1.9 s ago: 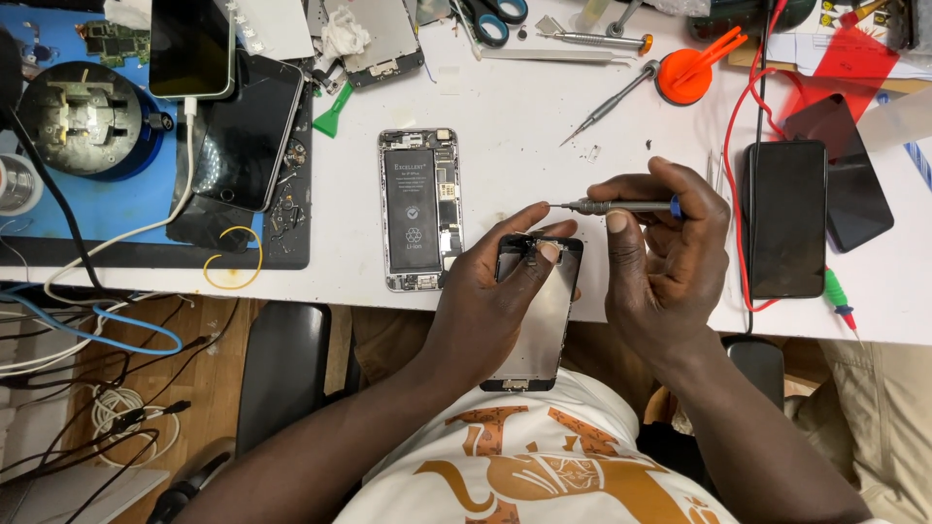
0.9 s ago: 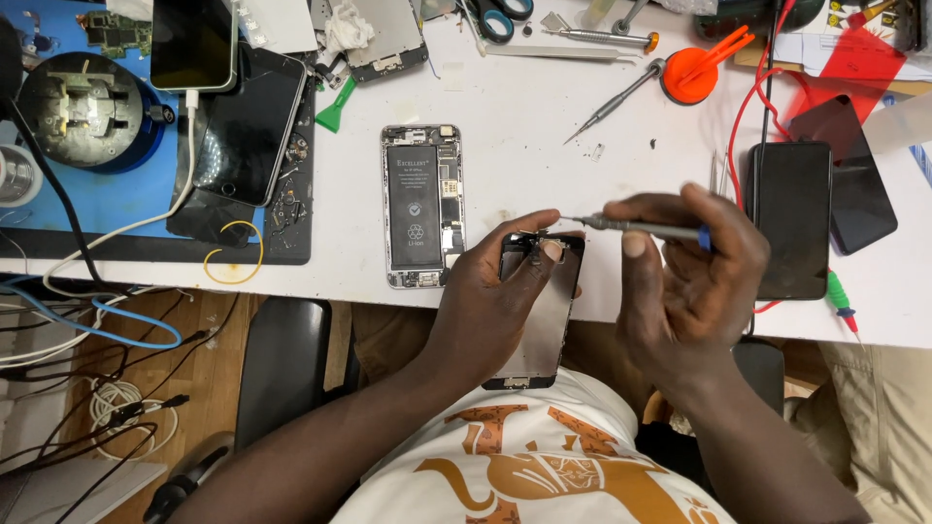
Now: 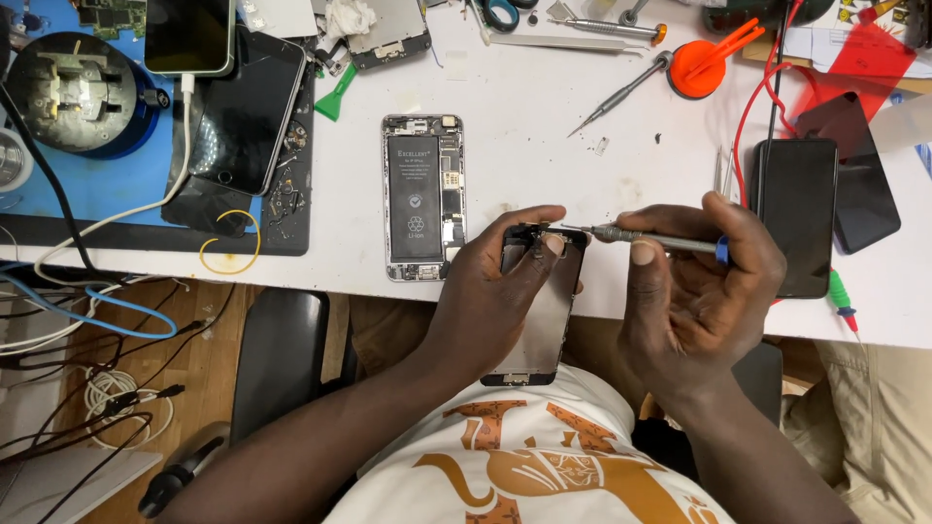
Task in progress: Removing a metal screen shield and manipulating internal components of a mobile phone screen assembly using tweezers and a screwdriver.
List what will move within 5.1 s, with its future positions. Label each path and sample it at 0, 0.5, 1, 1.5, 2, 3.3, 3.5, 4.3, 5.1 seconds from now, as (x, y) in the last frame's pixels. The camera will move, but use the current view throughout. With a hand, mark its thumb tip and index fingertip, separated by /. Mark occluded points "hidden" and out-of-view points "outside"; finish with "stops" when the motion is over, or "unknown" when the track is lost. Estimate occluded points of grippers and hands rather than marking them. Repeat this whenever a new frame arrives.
blue-capped precision screwdriver: (645, 239) (625, 231) (627, 230) (626, 229) (623, 261) (603, 249) (597, 248) (620, 248) (619, 130)
left hand: (558, 239)/(569, 221) (565, 244)/(572, 202) (566, 242)/(572, 206) (564, 244)/(559, 186) (559, 239)/(574, 233) stops
right hand: (652, 249)/(714, 206) (631, 247)/(669, 204) (630, 245)/(671, 203) (631, 243)/(668, 200) (623, 277)/(672, 237) (592, 253)/(590, 212) (584, 256)/(585, 212) (577, 246)/(579, 223) (620, 127)/(621, 114)

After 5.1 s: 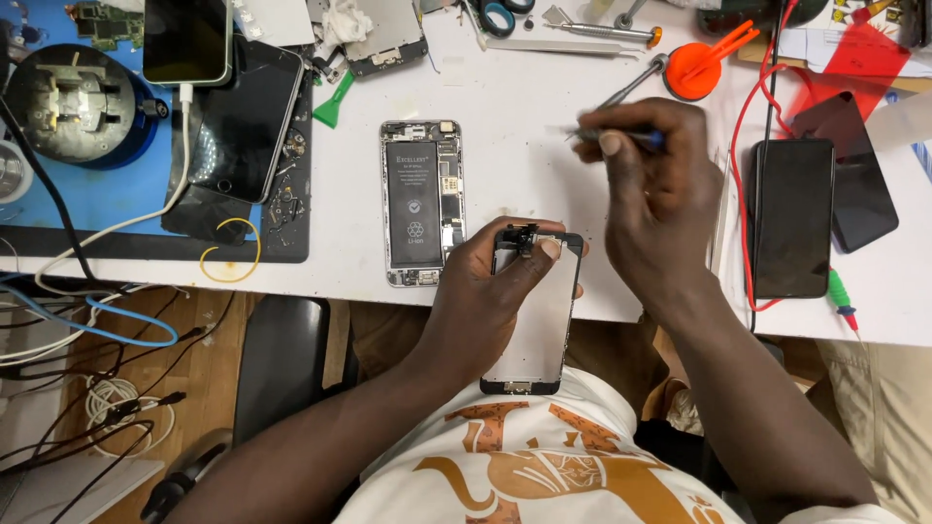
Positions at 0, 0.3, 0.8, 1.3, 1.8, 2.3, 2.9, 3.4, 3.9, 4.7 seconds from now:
blue-capped precision screwdriver: (613, 135) (591, 146) (622, 218) (623, 221) (627, 222) (650, 243) (630, 254) (621, 254) (575, 237) (595, 240)
left hand: (553, 243)/(566, 237) (545, 240)/(548, 207) (553, 241)/(550, 198) (555, 243)/(556, 203) (557, 244)/(558, 204) (554, 240)/(558, 230) stops
right hand: (614, 133)/(615, 119) (607, 141)/(604, 125) (633, 221)/(650, 207) (635, 225)/(652, 209) (635, 229)/(648, 210) (666, 249)/(685, 224) (640, 265)/(653, 236) (618, 258)/(638, 233) (578, 252)/(577, 240) (582, 245)/(570, 233)

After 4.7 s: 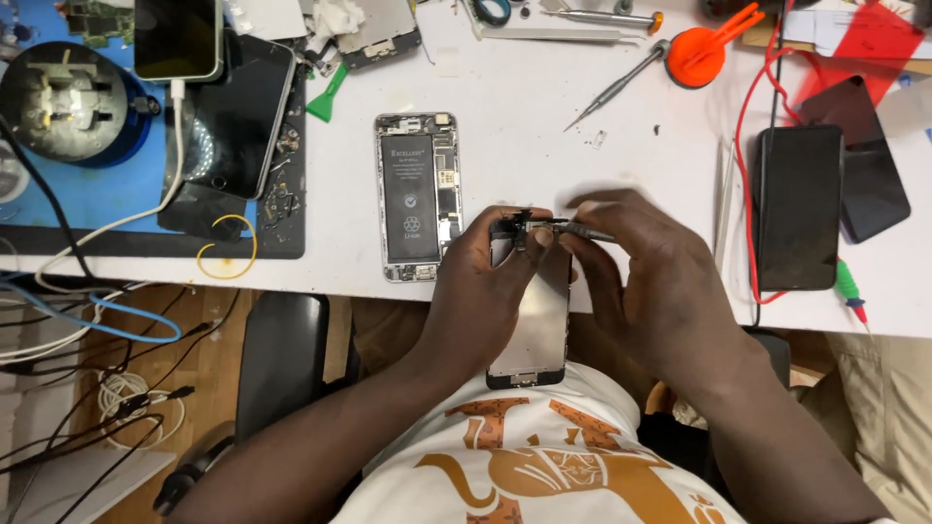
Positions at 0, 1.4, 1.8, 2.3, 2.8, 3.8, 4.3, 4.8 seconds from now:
phone screen assembly with metal shield: (533, 304) (544, 295) (554, 293) (557, 283) (560, 284) (560, 283) (565, 295) (568, 298)
blue-capped precision screwdriver: (593, 233) (660, 173) (729, 217) (733, 222) (726, 227) (737, 242) (700, 257) (697, 256)
left hand: (547, 226)/(551, 224) (559, 233)/(567, 193) (580, 234)/(569, 228) (608, 235)/(596, 182) (613, 234)/(593, 186) (607, 236)/(588, 185) (598, 231)/(614, 211) (605, 236)/(619, 213)
right hand: (579, 239)/(566, 227) (670, 183)/(698, 155) (746, 213)/(805, 158) (745, 220)/(800, 164) (736, 228)/(794, 171) (751, 245)/(816, 199) (691, 272)/(766, 239) (690, 268)/(760, 240)

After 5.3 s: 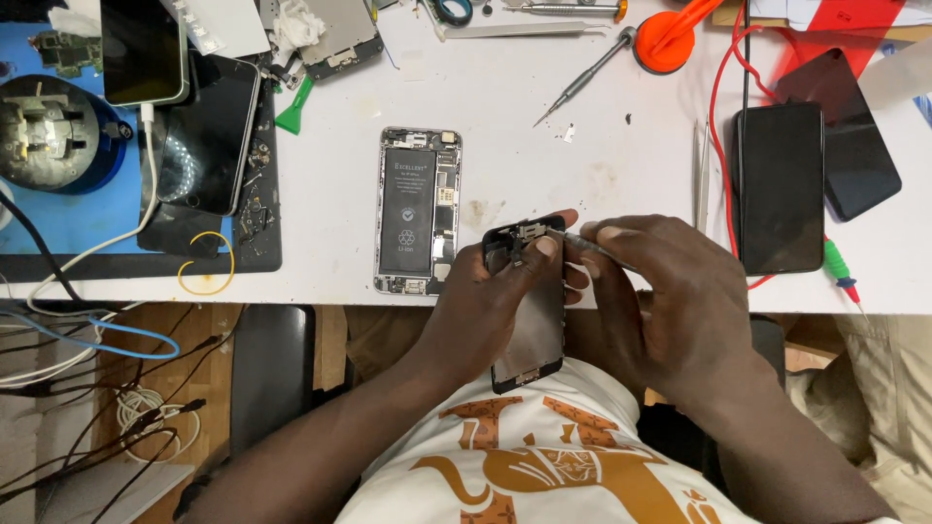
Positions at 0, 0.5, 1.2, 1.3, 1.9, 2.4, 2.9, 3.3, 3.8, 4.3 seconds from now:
phone screen assembly with metal shield: (530, 306) (514, 304) (499, 291) (500, 290) stops
blue-capped precision screwdriver: (596, 247) (591, 224) (561, 159) (569, 159) (617, 203) (622, 211) (619, 212) (601, 221) stops
left hand: (551, 239)/(581, 224) (526, 222)/(562, 224) (529, 235)/(536, 198) (529, 233)/(532, 198) (520, 220)/(517, 186) (520, 221)/(518, 187) (523, 224)/(517, 187) (526, 231)/(537, 197) (521, 220)/(533, 191) (521, 222)/(536, 193)
right hand: (600, 260)/(596, 241) (542, 236)/(577, 232) (565, 167)/(563, 146) (572, 168)/(573, 142) (613, 208)/(650, 157) (617, 217)/(656, 170) (614, 221)/(651, 171) (599, 237)/(636, 196) (596, 242)/(630, 204) (594, 234)/(628, 198)

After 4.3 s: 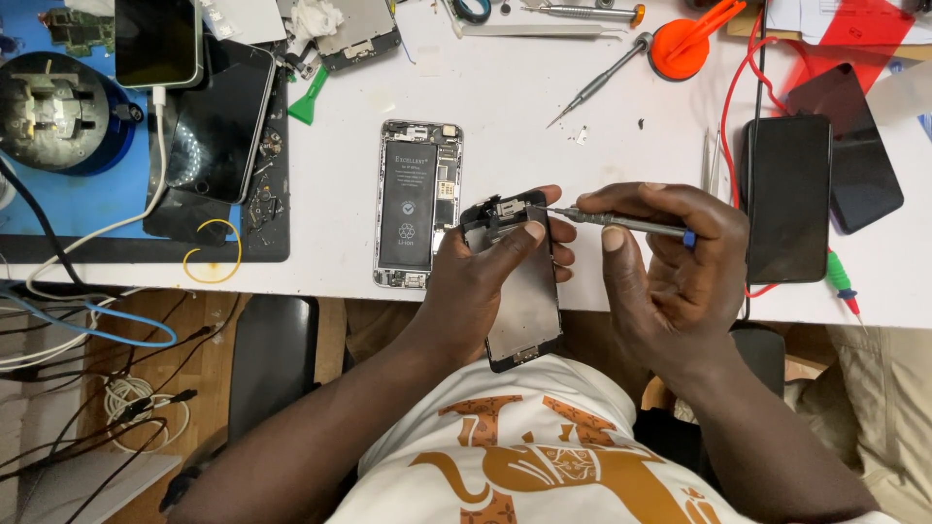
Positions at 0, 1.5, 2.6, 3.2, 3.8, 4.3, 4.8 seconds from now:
phone screen assembly with metal shield: (514, 282) (525, 292) (534, 299) (531, 298) (499, 275) (516, 254) (580, 189)
blue-capped precision screwdriver: (622, 223) (584, 209) (600, 222) (595, 219) (723, 187) (719, 175) (717, 167)
open phone body with battery: (418, 204) (418, 204) (418, 204) (418, 204) (413, 204) (397, 171) (394, 165)
left hand: (541, 221)/(555, 193) (554, 224)/(566, 245) (549, 215)/(564, 210) (548, 215)/(560, 219) (523, 201)/(527, 167) (540, 197)/(541, 178) (606, 153)/(601, 122)
right hand: (618, 236)/(655, 201) (576, 219)/(581, 191) (577, 232)/(579, 200) (568, 228)/(562, 201) (669, 186)/(800, 114) (669, 190)/(681, 116) (596, 195)/(628, 227)

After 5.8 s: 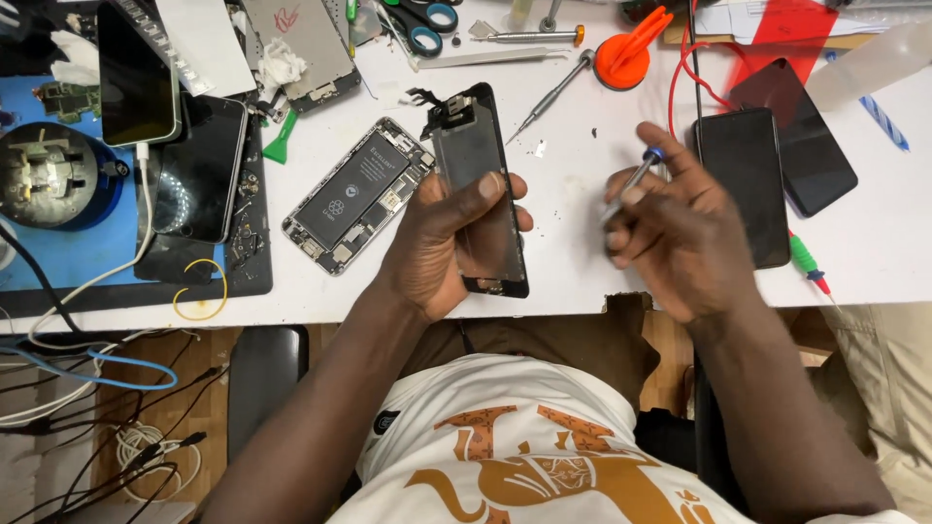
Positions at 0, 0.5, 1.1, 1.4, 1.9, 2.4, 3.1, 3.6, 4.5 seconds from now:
phone screen assembly with metal shield: (479, 189) (482, 190) (489, 199) (489, 200) (484, 198) (487, 200) (488, 200) (497, 208) (497, 209)
blue-capped precision screwdriver: (629, 186) (624, 178) (635, 178) (618, 183) (616, 183) (641, 198) (642, 200) (643, 196) (640, 193)
left hand: (498, 179)/(506, 180) (509, 184)/(515, 168) (532, 202)/(536, 174) (537, 204)/(543, 180) (534, 203)/(536, 172) (534, 204)/(538, 179) (535, 203)/(539, 178) (521, 192)/(551, 184) (523, 196)/(553, 184)
right hand: (628, 201)/(636, 134) (609, 189)/(663, 128) (631, 180)/(677, 130) (615, 188)/(665, 130) (607, 189)/(660, 143) (623, 209)/(726, 150) (621, 210)/(720, 155) (625, 205)/(727, 151) (620, 202)/(708, 151)

